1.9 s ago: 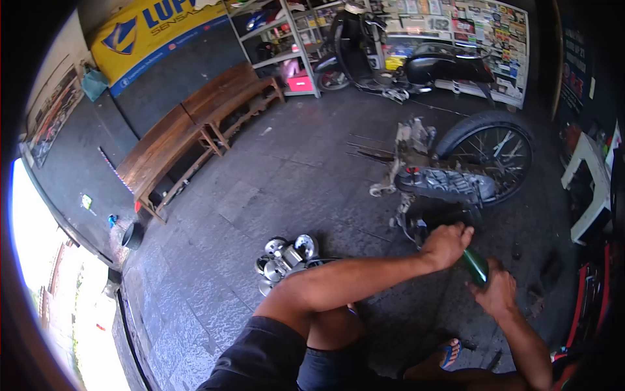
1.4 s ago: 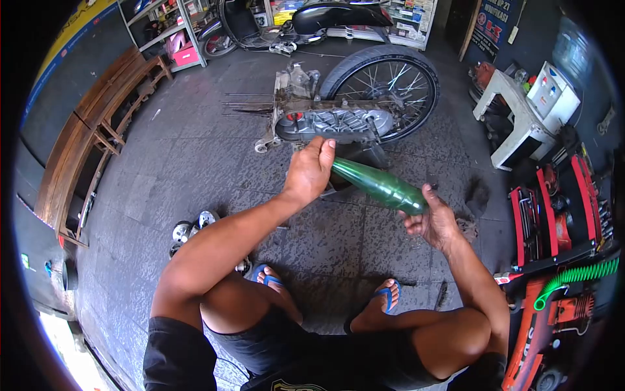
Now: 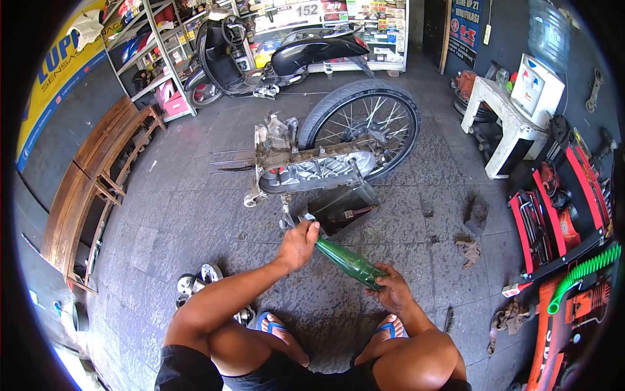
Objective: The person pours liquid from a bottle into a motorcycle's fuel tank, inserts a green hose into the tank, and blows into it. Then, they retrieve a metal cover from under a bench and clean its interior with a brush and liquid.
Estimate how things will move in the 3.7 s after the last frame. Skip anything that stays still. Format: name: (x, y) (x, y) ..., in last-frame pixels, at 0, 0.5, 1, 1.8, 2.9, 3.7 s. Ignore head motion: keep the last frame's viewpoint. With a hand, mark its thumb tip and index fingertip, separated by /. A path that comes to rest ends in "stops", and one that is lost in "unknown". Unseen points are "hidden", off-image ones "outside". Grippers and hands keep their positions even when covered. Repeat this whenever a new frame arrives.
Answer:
green plastic bottle: (348, 261) (351, 263) (351, 250) (324, 250) (314, 257) (308, 258)
left hand: (317, 221)/(312, 226) (314, 222)/(321, 239) (337, 219)/(331, 233) (313, 225)/(304, 238) (308, 237)/(300, 242) (304, 240)/(293, 248)
right hand: (378, 276)/(374, 263) (377, 287)/(379, 270) (388, 264)/(375, 259) (395, 277)/(380, 278) (446, 344)/(455, 344) (440, 338)/(448, 336)

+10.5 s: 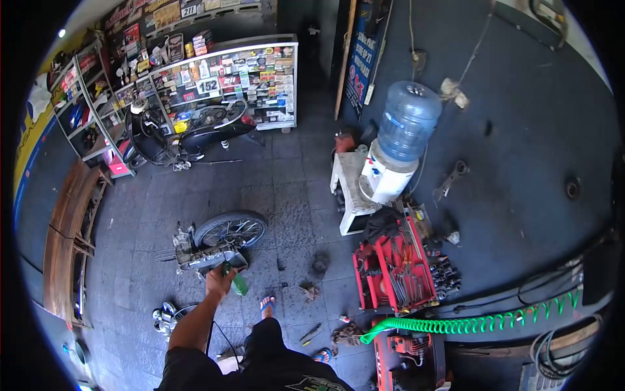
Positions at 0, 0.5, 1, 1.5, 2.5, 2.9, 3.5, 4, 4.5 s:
green plastic bottle: (236, 281) (238, 206) (245, 150) (217, 129) (223, 158) (225, 160) stops
green hose: hidden hidden (352, 97) (288, 79) (253, 100) (255, 115) (254, 118) (259, 115) (254, 112)

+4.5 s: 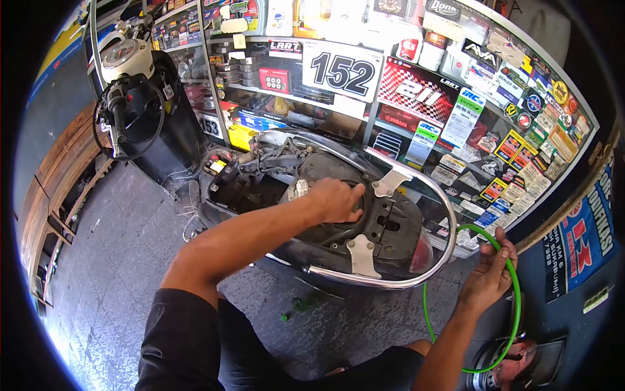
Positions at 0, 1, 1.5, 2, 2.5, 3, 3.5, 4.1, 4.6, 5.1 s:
green hose: (508, 347) (490, 312) (490, 317) (493, 300) (479, 255) (452, 227) (455, 245) (436, 255) (400, 290) (369, 241)
round metal fuel cap: (350, 203) (352, 202) (360, 191) (367, 179) stops
left hand: (360, 210)/(352, 190) (356, 213)/(356, 191) (369, 186)/(347, 169) (361, 182)/(351, 161) (315, 182)/(313, 170) (310, 188)/(308, 176) (312, 187)/(311, 175) (310, 182)/(305, 175) (337, 203)/(340, 183) (340, 211)/(348, 203)
right hand: (506, 247)/(505, 237) (474, 243)/(472, 233) (472, 249)/(470, 239) (469, 242)/(465, 232) (454, 227)/(454, 223) (459, 223)/(453, 227) (472, 239)/(469, 239) (419, 226)/(419, 214) (372, 218)/(374, 210) (340, 243)/(341, 235)

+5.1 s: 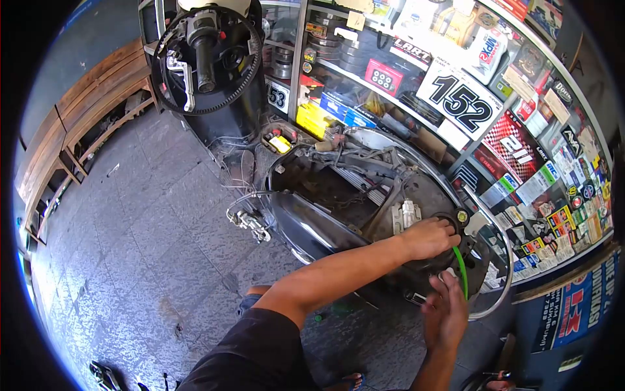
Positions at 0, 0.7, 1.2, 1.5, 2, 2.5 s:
green hose: (464, 279) (415, 325) (398, 309) (413, 349) (417, 359) (425, 350)
right hand: (458, 282)/(451, 272) (406, 326)/(414, 314) (391, 310)/(389, 307) (417, 355)/(417, 354) (451, 363)/(452, 361) (523, 355)/(519, 349)

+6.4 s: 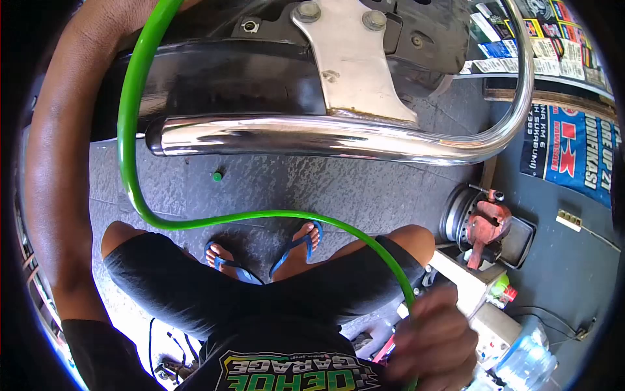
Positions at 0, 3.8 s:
green hose: (234, 216) (249, 260)
right hand: outside/(410, 369) (395, 164)/(398, 154)

